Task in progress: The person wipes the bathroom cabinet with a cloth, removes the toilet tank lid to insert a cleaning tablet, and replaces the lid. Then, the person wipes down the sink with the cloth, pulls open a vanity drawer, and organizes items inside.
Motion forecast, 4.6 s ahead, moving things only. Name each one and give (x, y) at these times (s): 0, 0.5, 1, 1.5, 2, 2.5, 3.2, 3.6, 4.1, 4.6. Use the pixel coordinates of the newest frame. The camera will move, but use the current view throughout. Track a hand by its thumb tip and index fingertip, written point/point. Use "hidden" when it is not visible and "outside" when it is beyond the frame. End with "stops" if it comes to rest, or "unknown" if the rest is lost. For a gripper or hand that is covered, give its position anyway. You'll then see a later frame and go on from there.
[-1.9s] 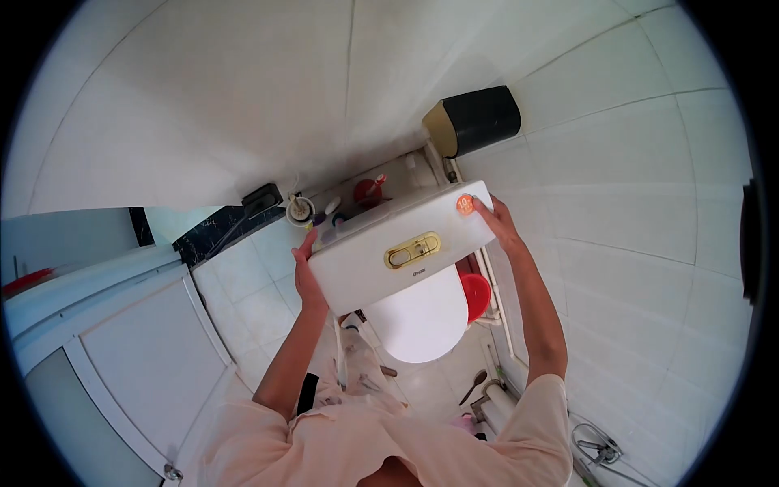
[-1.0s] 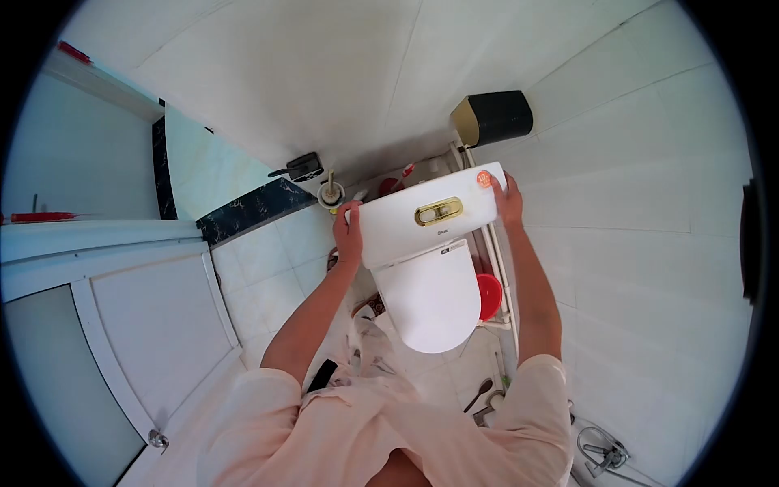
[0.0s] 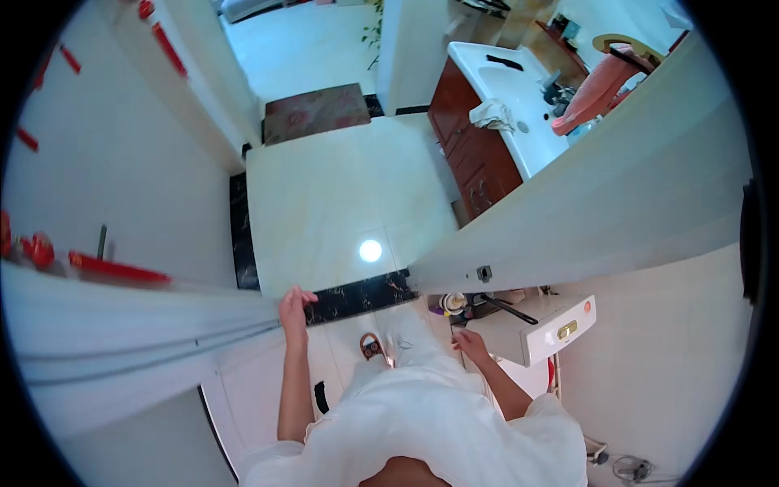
white cleaning cloth: (492, 116) (492, 116) (493, 111) (493, 118) (534, 169) (525, 164) (523, 193) (520, 194) (518, 195) (522, 202)
left hand: (294, 285)/(305, 301) (332, 190)/(333, 194) (363, 100)/(362, 103) (416, 68)/(416, 69) (485, 92)/(485, 94) (539, 131)/(544, 133) (529, 157)/(534, 167) (557, 184)/(569, 185) (561, 195)/(572, 197) (520, 155)/(533, 167)
right hand: (455, 334)/(453, 340) (385, 155)/(385, 156) (496, 110)/(511, 108) (496, 111)/(504, 112) (538, 163)/(550, 163) (531, 153)/(537, 155) (533, 181)/(535, 191) (530, 182)/(532, 192) (529, 184)/(531, 194) (536, 193)/(538, 204)

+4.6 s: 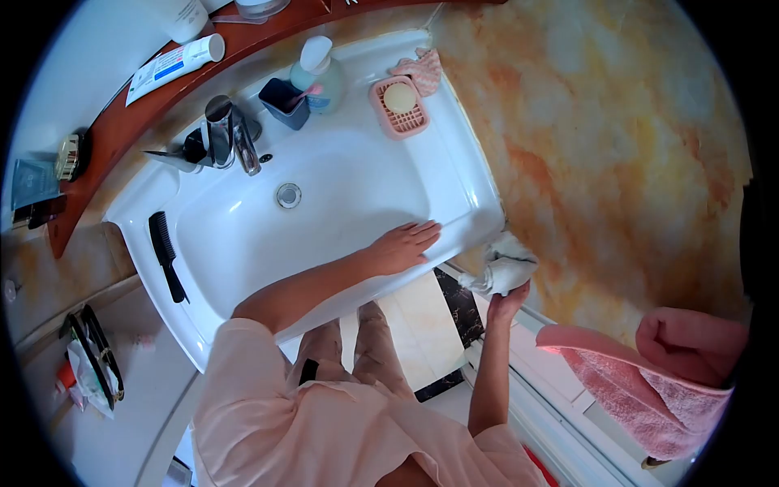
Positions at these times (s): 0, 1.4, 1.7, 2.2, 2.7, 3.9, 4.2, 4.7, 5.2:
white cleaning cloth: (503, 267) (448, 210) (448, 212) (346, 244) (389, 212) (377, 259) (461, 180) (440, 169) (425, 150)
left hand: (424, 261)/(437, 234) (308, 152)/(318, 129) (300, 253)/(296, 235) (234, 340)/(229, 325) (205, 342)/(195, 327) (317, 331)/(315, 310) (356, 314)/(358, 295) (344, 296)/(342, 280) (341, 298)/(340, 282)
right hand: (521, 273)/(523, 261) (456, 221)/(467, 207) (455, 222)/(467, 207) (347, 255)/(350, 233) (400, 219)/(391, 199) (396, 285)/(383, 274) (481, 206)/(472, 190) (451, 191)/(445, 169) (436, 167)/(430, 146)

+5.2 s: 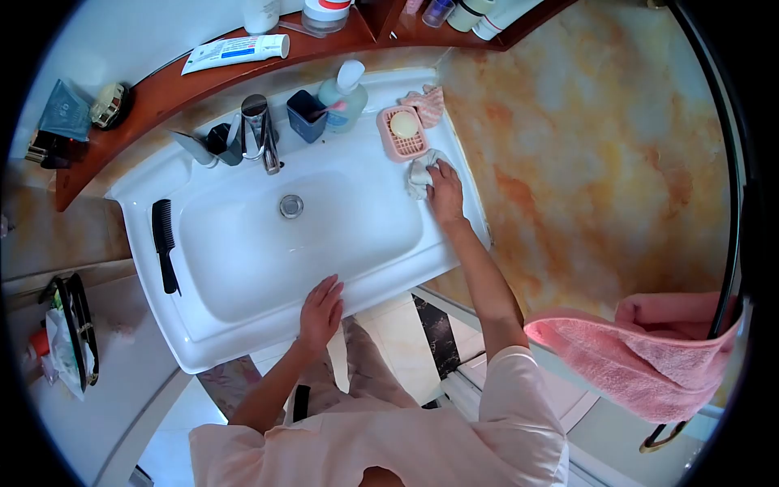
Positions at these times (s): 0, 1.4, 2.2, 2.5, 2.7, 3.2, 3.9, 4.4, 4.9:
white cleaning cloth: (424, 174) (419, 320) (393, 302) (411, 284) (428, 279) (453, 284) (448, 300) (368, 336) (438, 300)
red-brown wooden vanity drawer: hidden hidden (388, 273) (388, 273) (390, 266) (387, 247) (384, 261) (395, 246) (395, 246)
left hand: (338, 302)/(340, 285) (389, 334)/(387, 323) (393, 299)/(395, 297) (382, 293)/(383, 285) (387, 285)/(392, 279) (395, 278)/(397, 273) (409, 313)/(411, 309) (362, 325)/(359, 319) (372, 328)/(368, 323)
right hand: (432, 190)/(429, 171) (448, 308)/(438, 300) (398, 309)/(396, 292) (421, 288)/(425, 277) (435, 286)/(441, 277) (460, 291)/(467, 283) (452, 304)/(459, 302) (373, 334)/(370, 336) (440, 304)/(443, 300)

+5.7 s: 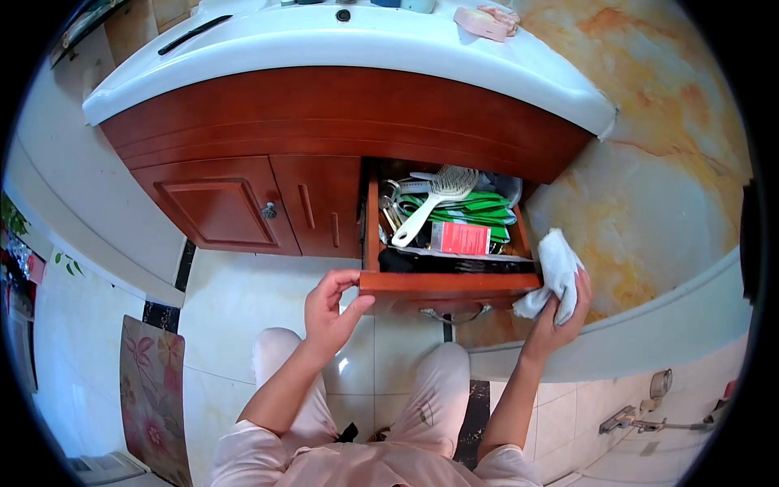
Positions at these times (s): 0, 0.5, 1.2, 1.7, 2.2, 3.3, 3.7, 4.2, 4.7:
white cleaning cloth: (554, 274) (482, 320) (467, 319) (442, 315) (546, 308) (560, 308) (444, 306) (552, 298) (547, 300)
red-brown wooden vanity drawer: (449, 282) (452, 323) (451, 316) (458, 307) (448, 316) (459, 313) (464, 303) (453, 314) (453, 314)
small red and white box: (461, 239) (461, 239) (461, 239) (461, 239) (461, 239) (461, 239) (461, 239) (473, 264) (444, 221)
left hand: (369, 300)/(362, 277) (364, 341)/(367, 319) (373, 340)/(383, 303) (365, 333)/(369, 310) (384, 327)/(394, 301) (472, 246)/(488, 218) (381, 337)/(379, 302) (443, 264)/(486, 255) (430, 257)/(473, 178)
right hand: (556, 290)/(574, 274) (481, 345)/(489, 334) (471, 342)/(475, 329) (439, 344)/(439, 329) (536, 327)/(559, 306) (552, 326)/(573, 307) (432, 343)/(442, 311) (554, 313)/(572, 293) (538, 317)/(562, 293)

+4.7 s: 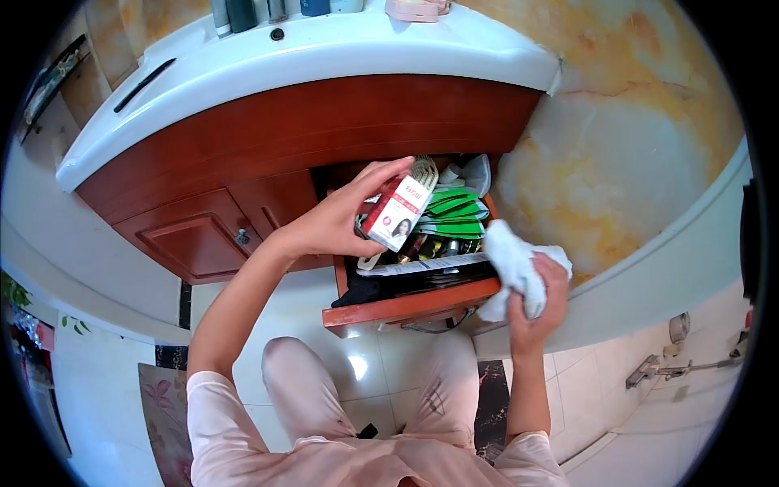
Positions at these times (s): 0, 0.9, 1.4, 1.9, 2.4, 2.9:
white cleaning cloth: (521, 270) (528, 275) (490, 273) (469, 282) (483, 279) (521, 267)
small red and white box: (396, 212) (454, 246) (426, 245) stops
left hand: (384, 250)/(413, 164) (418, 265)/(464, 258) (349, 337)/(344, 299) (357, 337)/(339, 309) (337, 338)/(339, 307) (379, 272)/(378, 260)
right hand: (516, 289)/(535, 260) (521, 301)/(540, 272) (481, 304)/(491, 269) (469, 309)/(479, 277) (484, 305)/(494, 273) (525, 291)/(535, 261)

